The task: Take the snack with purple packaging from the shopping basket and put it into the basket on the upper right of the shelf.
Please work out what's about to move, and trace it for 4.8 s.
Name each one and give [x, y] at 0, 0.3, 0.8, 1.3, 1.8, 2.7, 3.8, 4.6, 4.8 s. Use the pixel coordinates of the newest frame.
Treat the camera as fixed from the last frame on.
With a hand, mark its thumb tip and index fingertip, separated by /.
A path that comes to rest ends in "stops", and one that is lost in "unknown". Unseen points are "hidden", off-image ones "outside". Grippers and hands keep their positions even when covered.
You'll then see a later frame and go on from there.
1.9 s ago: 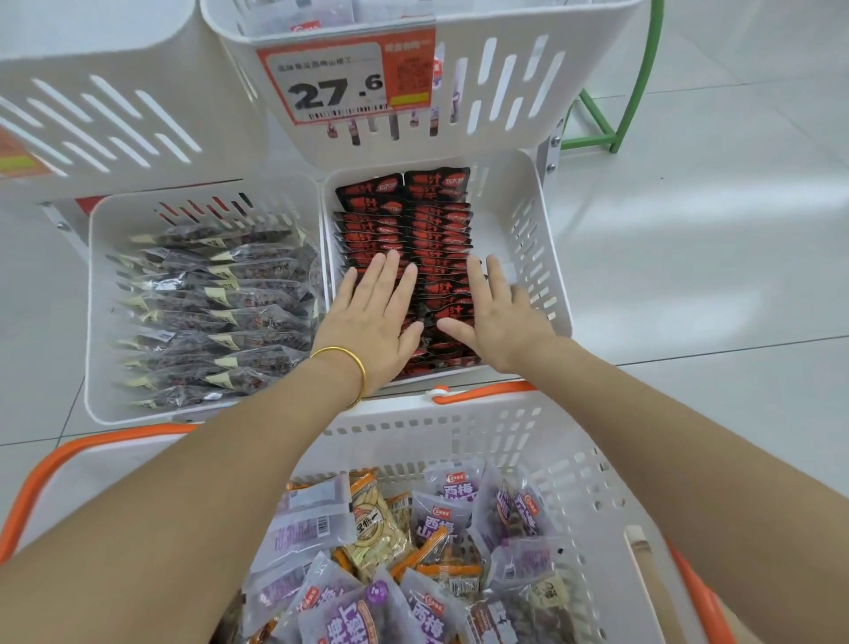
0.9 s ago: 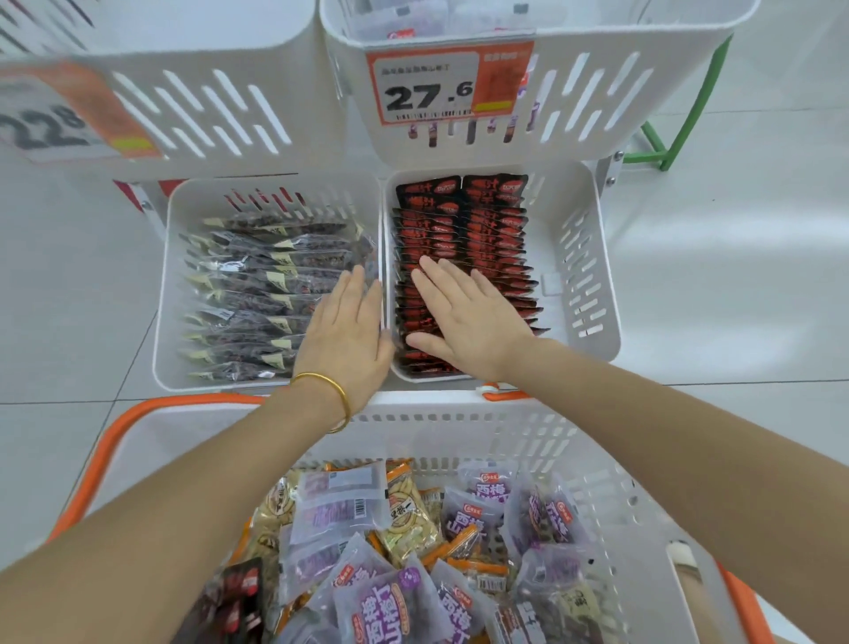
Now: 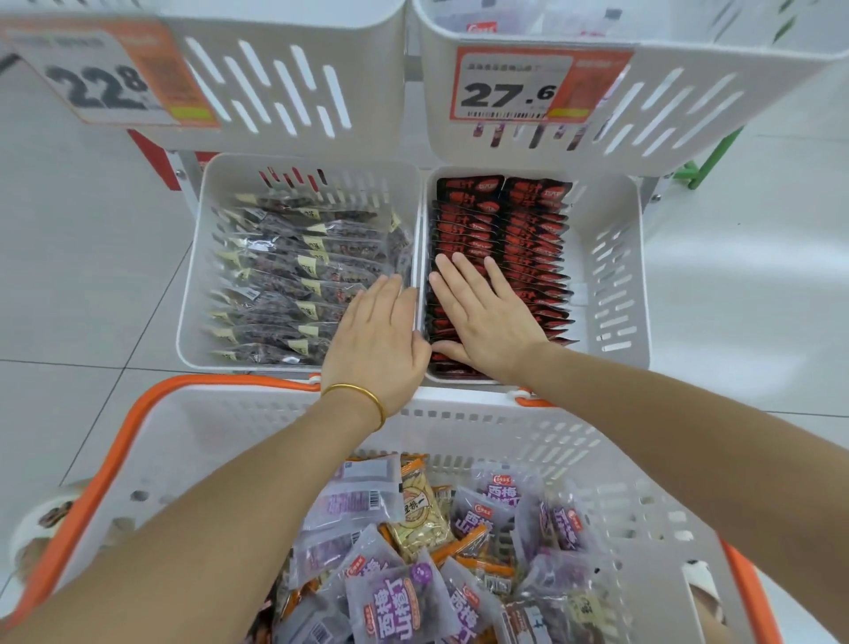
purple snack packets: [358, 491] [358, 491] [323, 515] [323, 527] [335, 494] [421, 444] [583, 19] [578, 10] [578, 10]
left hand: [414, 325]/[410, 275] [399, 328]/[398, 280] [163, 619]/[186, 536] [230, 566]/[244, 501] [338, 520]/[289, 430] [357, 447]/[376, 429] [562, 6]/outside [448, 470]/[444, 395] [405, 581]/[416, 508]
right hand: [432, 339]/[443, 275] [482, 303]/[496, 244] [315, 550]/[330, 463] [330, 550]/[333, 495] [341, 475]/[328, 471] [485, 426]/[496, 393] [603, 11]/outside [609, 461]/[565, 405] [575, 604]/[523, 561]

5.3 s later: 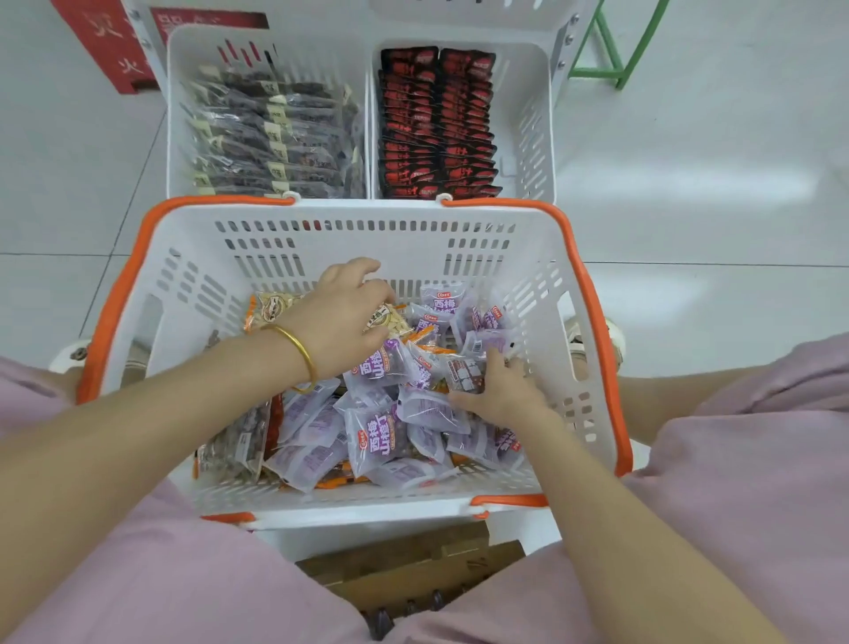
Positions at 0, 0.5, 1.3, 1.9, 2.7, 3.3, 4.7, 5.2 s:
clear packet of dark snacks: [475, 381] [435, 371] [327, 105] [318, 66] [322, 73] [313, 66] [320, 70] [320, 70]
purple snack packets: [439, 308] [439, 308] [439, 308] [439, 308] [439, 308] [439, 308] [384, 311] [345, 243]
left hand: [386, 317]/[395, 290] [388, 324]/[392, 291] [265, 131]/[247, 101] [274, 152]/[264, 126] [273, 151]/[267, 127] [273, 152]/[268, 129] [306, 289]/[306, 257] [341, 227]/[322, 214]
right hand: [448, 398]/[491, 347] [440, 376]/[445, 307] [351, 116]/[339, 93] [316, 73]/[294, 52] [314, 95]/[303, 46] [278, 77]/[301, 53] [370, 320]/[386, 301] [336, 239]/[343, 241]

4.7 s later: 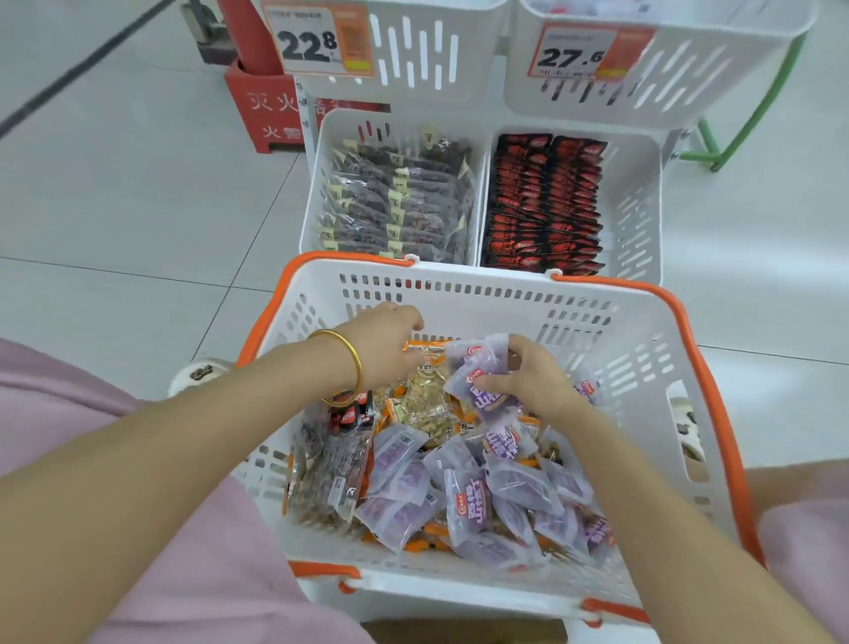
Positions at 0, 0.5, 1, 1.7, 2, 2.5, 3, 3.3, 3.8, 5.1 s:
purple snack packets: [478, 372] [463, 306] [498, 275] outside outside outside stops
purple snack packets: [574, 414] [574, 414] [574, 414] [574, 414] [574, 414] [574, 414] [574, 414] [564, 418] [543, 352] [522, 338]
left hand: [427, 348]/[425, 316] [473, 297]/[451, 281] [493, 245]/[508, 258] [705, 13]/outside outside outside [482, 323]/[485, 294] [490, 345]/[496, 324] [544, 372]/[524, 315] [480, 303]/[465, 283]
right hand: [471, 382]/[487, 364] [466, 307]/[465, 307] [523, 242]/[518, 259] outside outside outside [585, 368]/[554, 347] [586, 408]/[560, 396] [555, 323]/[568, 338] [559, 330]/[550, 324]

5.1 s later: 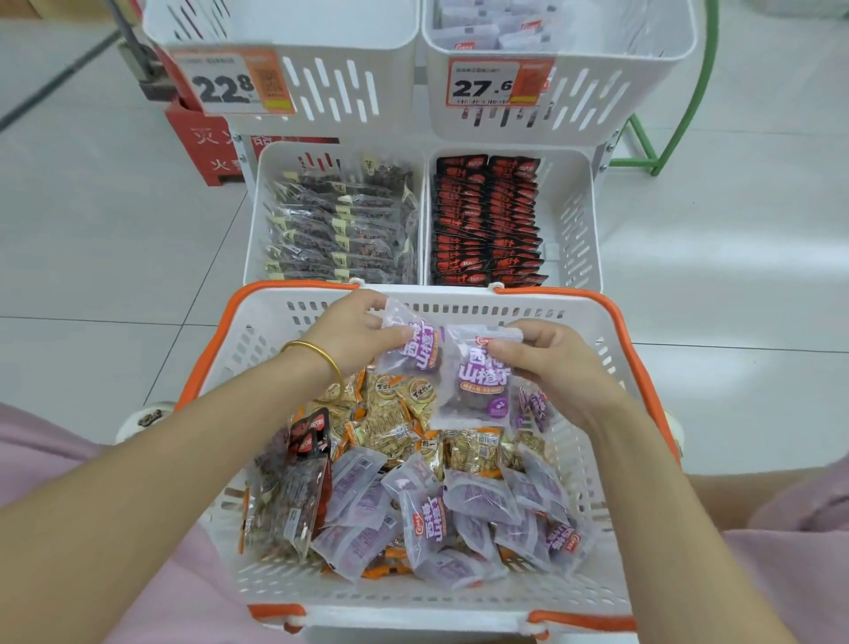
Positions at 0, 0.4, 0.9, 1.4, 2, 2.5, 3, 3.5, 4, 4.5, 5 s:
purple snack packets: [454, 364] [449, 349] [464, 317] outside outside outside stops
purple snack packets: [529, 405] [529, 405] [529, 405] [529, 405] [529, 405] [529, 405] [519, 396] [516, 405] [493, 349] [466, 297] [483, 272]
left hand: [415, 330]/[401, 311] [417, 270]/[426, 298] [477, 343]/[452, 278] [570, 45]/outside [482, 20]/[468, 17] [465, 134]/[459, 122] [438, 358]/[450, 338] [453, 372]/[462, 358] [477, 308]/[475, 329] [424, 306]/[439, 288] [422, 248]/[436, 254]
right hand: [487, 353]/[482, 346] [469, 323]/[462, 328] [485, 272]/[494, 281] outside outside [606, 67]/[596, 0] [516, 400]/[527, 386] [502, 402]/[523, 385] [496, 358]/[505, 323] [506, 260]/[492, 244] [517, 249]/[519, 243]

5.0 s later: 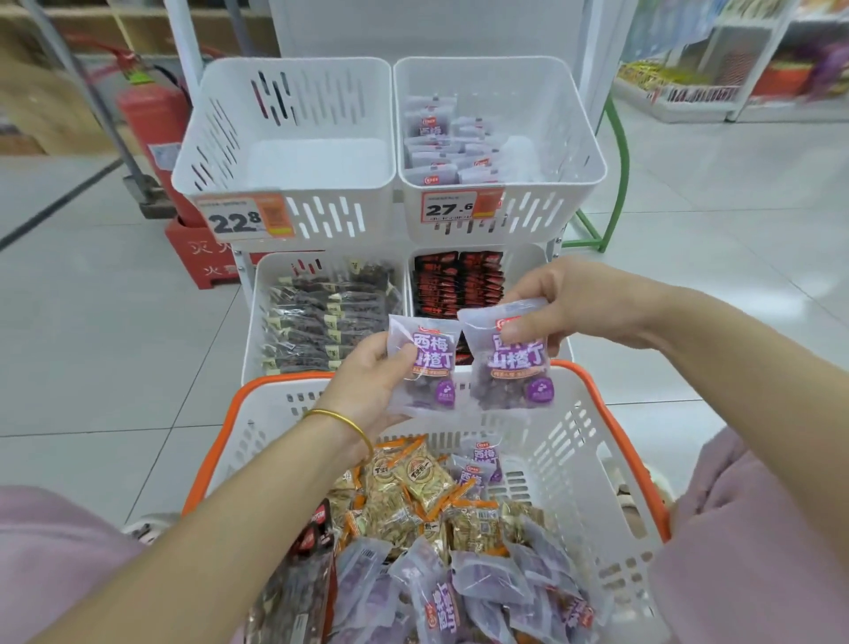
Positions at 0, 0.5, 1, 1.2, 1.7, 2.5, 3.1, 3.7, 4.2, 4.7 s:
purple snack packets: [468, 359] [459, 338] [494, 129] [530, 62] [473, 102] [461, 106] stops
left hand: [414, 344]/[427, 348] [487, 353]/[433, 297] [506, 162]/[454, 73] [461, 153]/[443, 103] [453, 156]/[441, 142] [452, 154]/[441, 142] [451, 156]/[441, 138] [454, 151]/[442, 135] [451, 156]/[443, 129] [457, 144]/[447, 124]
right hand: [495, 342]/[496, 336] [455, 316]/[458, 301] [497, 150]/[495, 91] [531, 82]/[538, 40] [484, 116]/[474, 98] [467, 108]/[464, 101] [476, 111]/[490, 130] [470, 126]/[500, 131] [459, 129]/[490, 126] [474, 96]/[483, 69]

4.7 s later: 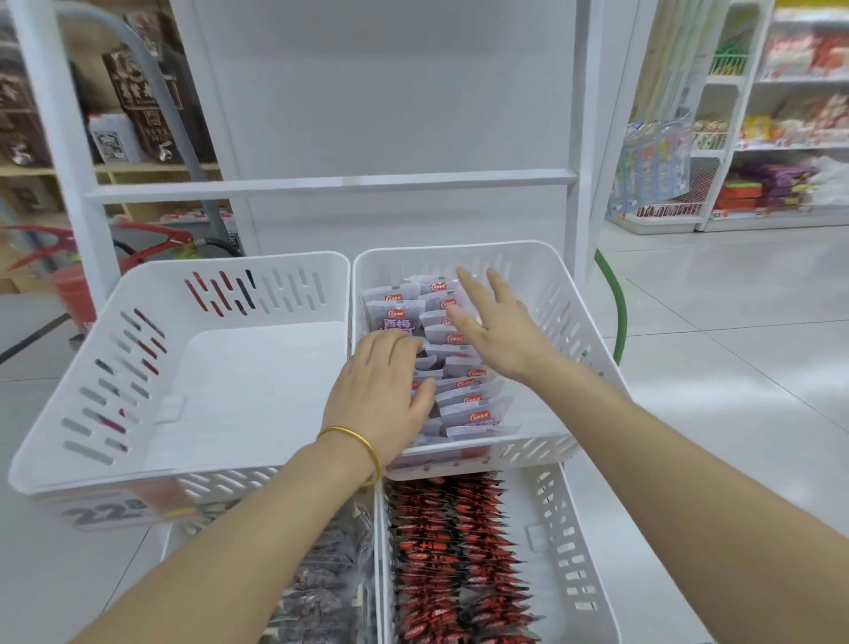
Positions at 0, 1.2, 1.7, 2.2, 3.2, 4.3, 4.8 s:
purple snack packet: hidden outside outside outside outside [538, 415] [582, 490]
purple snack packet: hidden outside outside outside outside [531, 407] [575, 485]
left hand: [431, 374]/[418, 339] outside outside outside outside [488, 431]/[461, 372] outside
right hand: [450, 305]/[460, 267] outside outside outside outside [559, 395]/[539, 390] outside

